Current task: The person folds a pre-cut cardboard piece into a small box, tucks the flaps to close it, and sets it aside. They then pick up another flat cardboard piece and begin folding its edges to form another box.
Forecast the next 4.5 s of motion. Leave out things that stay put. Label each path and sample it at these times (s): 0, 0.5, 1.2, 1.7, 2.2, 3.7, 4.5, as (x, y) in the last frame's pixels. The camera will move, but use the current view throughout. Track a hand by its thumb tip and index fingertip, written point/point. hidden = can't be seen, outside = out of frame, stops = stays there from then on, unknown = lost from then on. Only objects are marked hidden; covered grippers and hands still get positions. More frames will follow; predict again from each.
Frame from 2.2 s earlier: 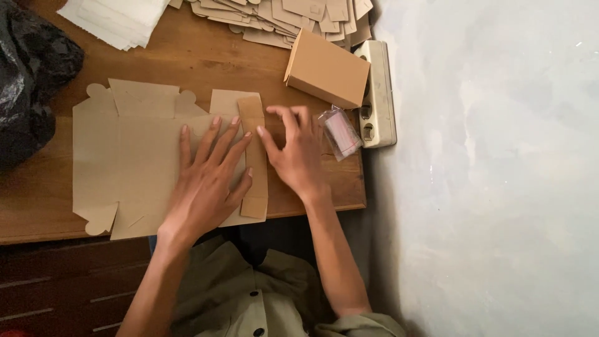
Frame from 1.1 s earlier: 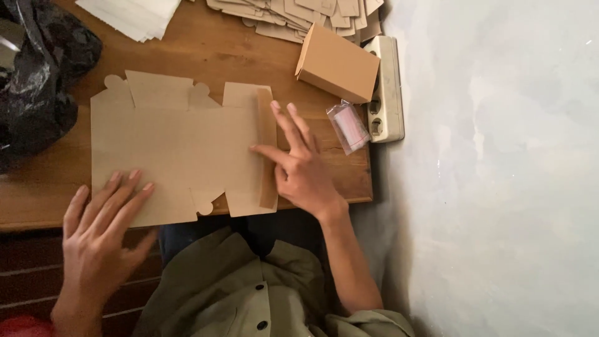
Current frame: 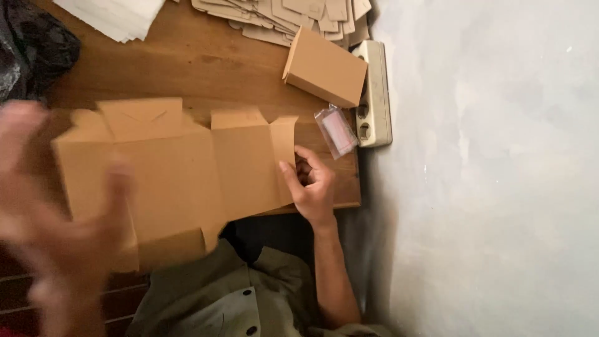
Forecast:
flat die-cut brown cardboard box blank: (178, 183) (174, 161) (187, 159) (195, 157) (190, 151) (172, 160) (176, 159)
left hand: (119, 164)/(84, 135) (237, 185)/(218, 132) (272, 188)/(253, 146) (266, 183)/(267, 139) (287, 215)/(270, 141) (259, 182)/(240, 129) (253, 181)/(255, 144)
right hand: (283, 163)/(287, 156) (288, 176)/(288, 147) (294, 178)/(290, 160) (292, 182)/(290, 167) (291, 180)/(278, 156) (267, 175)/(257, 157) (264, 120)/(280, 94)

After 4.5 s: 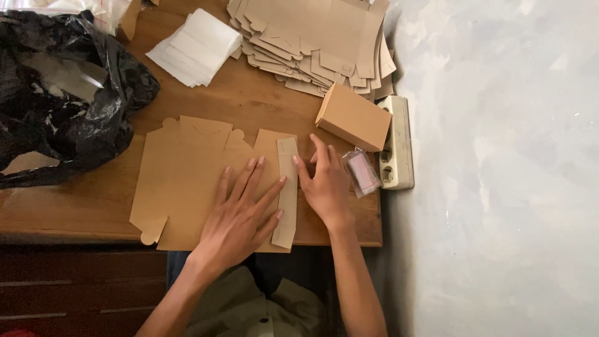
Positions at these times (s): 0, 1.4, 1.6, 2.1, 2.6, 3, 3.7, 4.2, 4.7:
right hand: (295, 160)/(310, 138) (293, 177)/(306, 181) (290, 204)/(300, 196) (293, 191)/(301, 182) (294, 176)/(302, 161) (286, 220)/(295, 197) (295, 159)/(303, 144) (288, 215)/(295, 193) (294, 174)/(302, 156)

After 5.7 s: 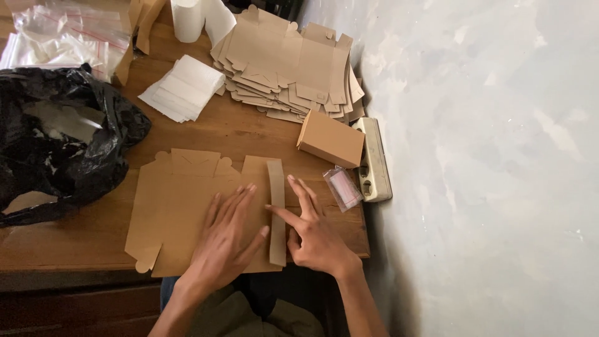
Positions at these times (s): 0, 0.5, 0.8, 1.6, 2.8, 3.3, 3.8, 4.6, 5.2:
flat die-cut brown cardboard box blank: (208, 213) (200, 222) (219, 175) (241, 181) stops
left hand: (265, 231)/(256, 191) (241, 310)/(251, 311) (260, 262)/(230, 210) (198, 262)/(191, 196) (202, 245)/(162, 230) (208, 249)/(201, 249) (264, 260)/(257, 234) (268, 258)/(268, 238) (268, 258)/(267, 237)
right hand: (294, 235)/(269, 210) (294, 227)/(295, 220) (280, 231)/(284, 227) (286, 249)/(295, 240) (278, 242)/(286, 230) (275, 242)/(275, 246) (276, 239)/(274, 229) (275, 229)/(283, 207) (278, 226)/(281, 208)

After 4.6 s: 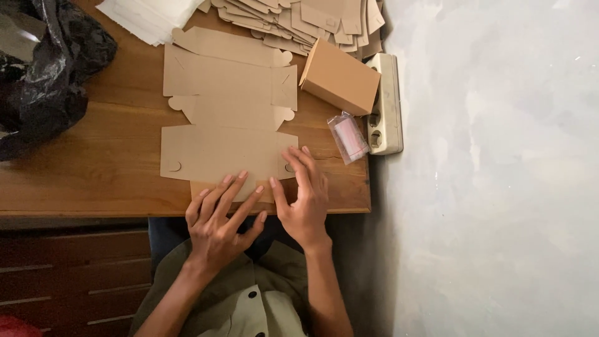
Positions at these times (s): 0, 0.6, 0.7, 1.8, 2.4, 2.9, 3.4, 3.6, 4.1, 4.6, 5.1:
right hand: (271, 179)/(281, 155) (275, 176)/(279, 157) (273, 176)/(279, 157) (269, 186)/(273, 164) (269, 178)/(275, 161) (269, 189)/(276, 162) (271, 179)/(272, 163) (268, 196)/(270, 171) (271, 183)/(270, 170) (268, 196)/(266, 177) (271, 179)/(269, 170)

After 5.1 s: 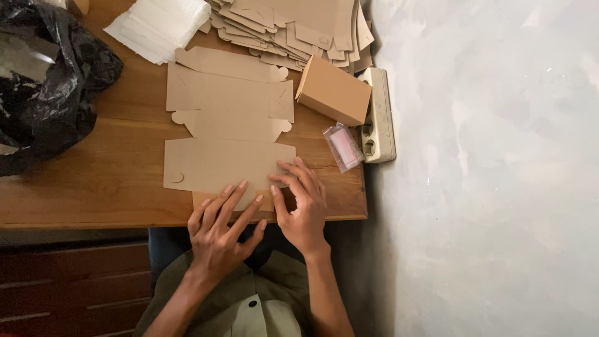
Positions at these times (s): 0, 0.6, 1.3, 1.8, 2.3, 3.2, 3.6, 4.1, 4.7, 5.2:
flat die-cut brown cardboard box blank: (230, 132) (228, 130) (227, 132) (226, 132) (228, 134) (229, 133) (230, 133) (229, 134) (227, 130) (226, 121)
left hand: (263, 216)/(261, 194) (203, 205)/(225, 183) (198, 206)/(204, 175) (194, 206)/(202, 169) (194, 205)/(202, 168) (199, 208)/(206, 169) (195, 194)/(203, 163) (196, 213)/(212, 186) (184, 208)/(175, 203) (198, 179)/(191, 171)
right hand: (271, 187)/(269, 179) (263, 205)/(229, 173) (223, 186)/(231, 170) (201, 194)/(228, 156) (201, 194)/(228, 156) (202, 194)/(228, 155) (205, 194)/(229, 156) (234, 199)/(240, 173) (293, 197)/(282, 194) (261, 193)/(266, 181)

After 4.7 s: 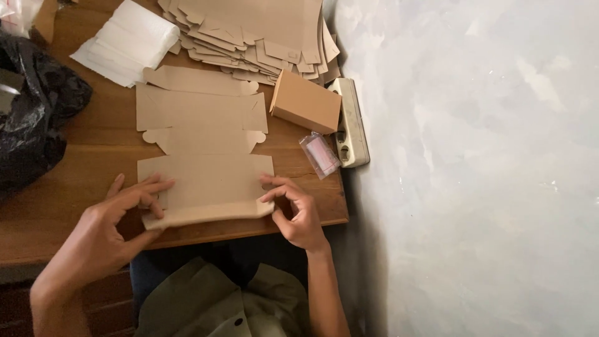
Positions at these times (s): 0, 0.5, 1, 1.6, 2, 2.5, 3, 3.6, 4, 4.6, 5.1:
flat die-cut brown cardboard box blank: (204, 146) (203, 138) (204, 137) (204, 139) (203, 139) (217, 157) (216, 159) (216, 156) stops
left hand: (165, 227)/(156, 222) (178, 197)/(170, 190) (215, 210)/(201, 179) (246, 218)/(240, 182) (250, 220)/(242, 185) (261, 235)/(252, 201) (258, 236)/(251, 203) (263, 240)/(252, 203) (237, 241)/(251, 208) (234, 214)/(239, 209) (226, 214)/(232, 203)
right hand: (275, 207)/(264, 205) (242, 205)/(247, 193) (250, 197)/(245, 191) (249, 192)/(258, 175) (247, 184)/(255, 163) (258, 214)/(261, 185) (255, 196)/(261, 182) (261, 213)/(259, 192) (256, 203)/(258, 181) (257, 210)/(255, 184) (255, 197)/(255, 181)

